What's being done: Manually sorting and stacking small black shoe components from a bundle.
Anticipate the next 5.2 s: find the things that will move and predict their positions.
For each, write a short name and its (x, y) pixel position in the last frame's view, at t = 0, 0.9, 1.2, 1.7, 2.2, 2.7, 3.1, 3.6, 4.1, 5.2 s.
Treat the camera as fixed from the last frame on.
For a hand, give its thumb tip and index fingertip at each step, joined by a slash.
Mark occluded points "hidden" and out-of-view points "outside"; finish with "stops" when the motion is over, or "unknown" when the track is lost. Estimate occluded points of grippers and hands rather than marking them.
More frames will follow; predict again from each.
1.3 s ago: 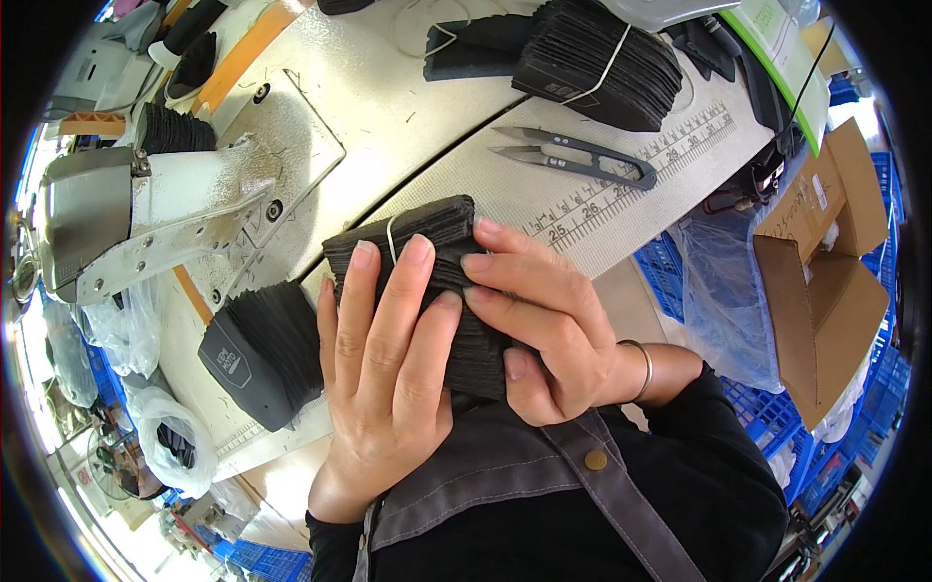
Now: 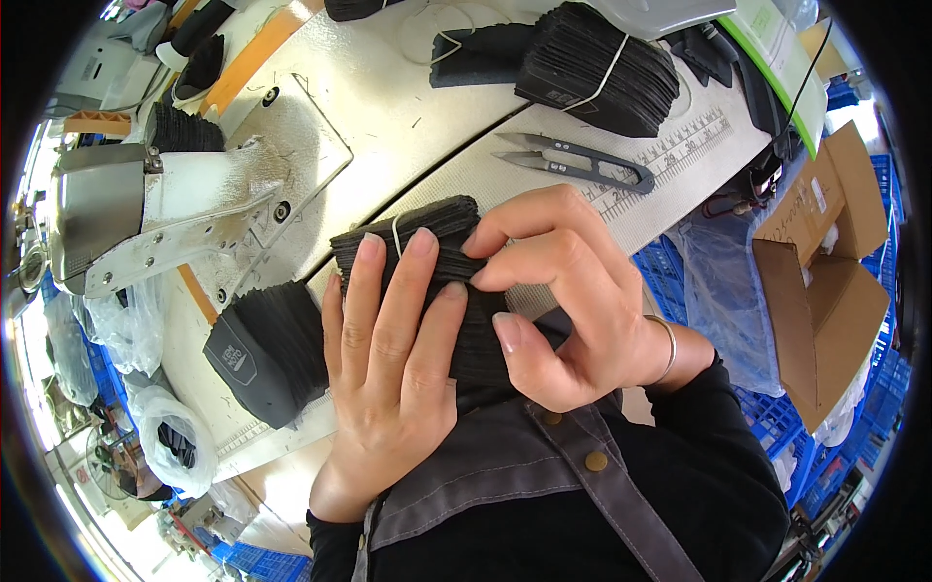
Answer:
right hand: (517, 313)/(492, 267) (517, 296)/(498, 235) (511, 301)/(478, 234) (508, 309)/(479, 237) (511, 321)/(523, 228) (508, 328)/(516, 224) (511, 323)/(505, 231) (506, 321)/(482, 264) (504, 325)/(480, 268) (504, 324)/(483, 272)

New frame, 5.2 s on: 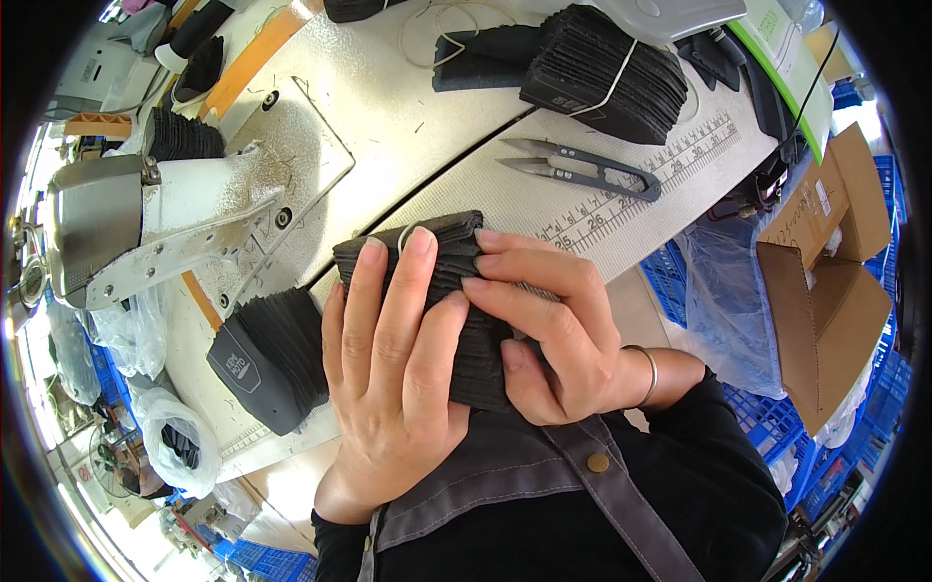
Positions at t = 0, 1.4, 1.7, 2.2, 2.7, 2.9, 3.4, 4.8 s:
rubber-banded bundle of black shoe pieces: (433, 304) (433, 306) (427, 315) (432, 416) (62, 285) (77, 241) (186, 83) (195, 99)
rubber-banded bundle of black shoe pieces: (360, 9) (360, 9) (360, 9) outside outside (316, 100) (459, 200) (441, 299)
left hand: (443, 328)/(448, 291) (425, 342)/(446, 296) (441, 343)/(450, 279) (449, 398)/(412, 314) (46, 236)/(54, 216) (68, 112)/(100, 99) (220, 54)/(234, 43) (471, 342)/(345, 238)
right hand: (507, 332)/(487, 282) (510, 339)/(483, 285) (511, 324)/(489, 281) outside (360, 5)/outside (350, 111)/(252, 65) (485, 203)/(387, 140) (473, 370)/(449, 222)

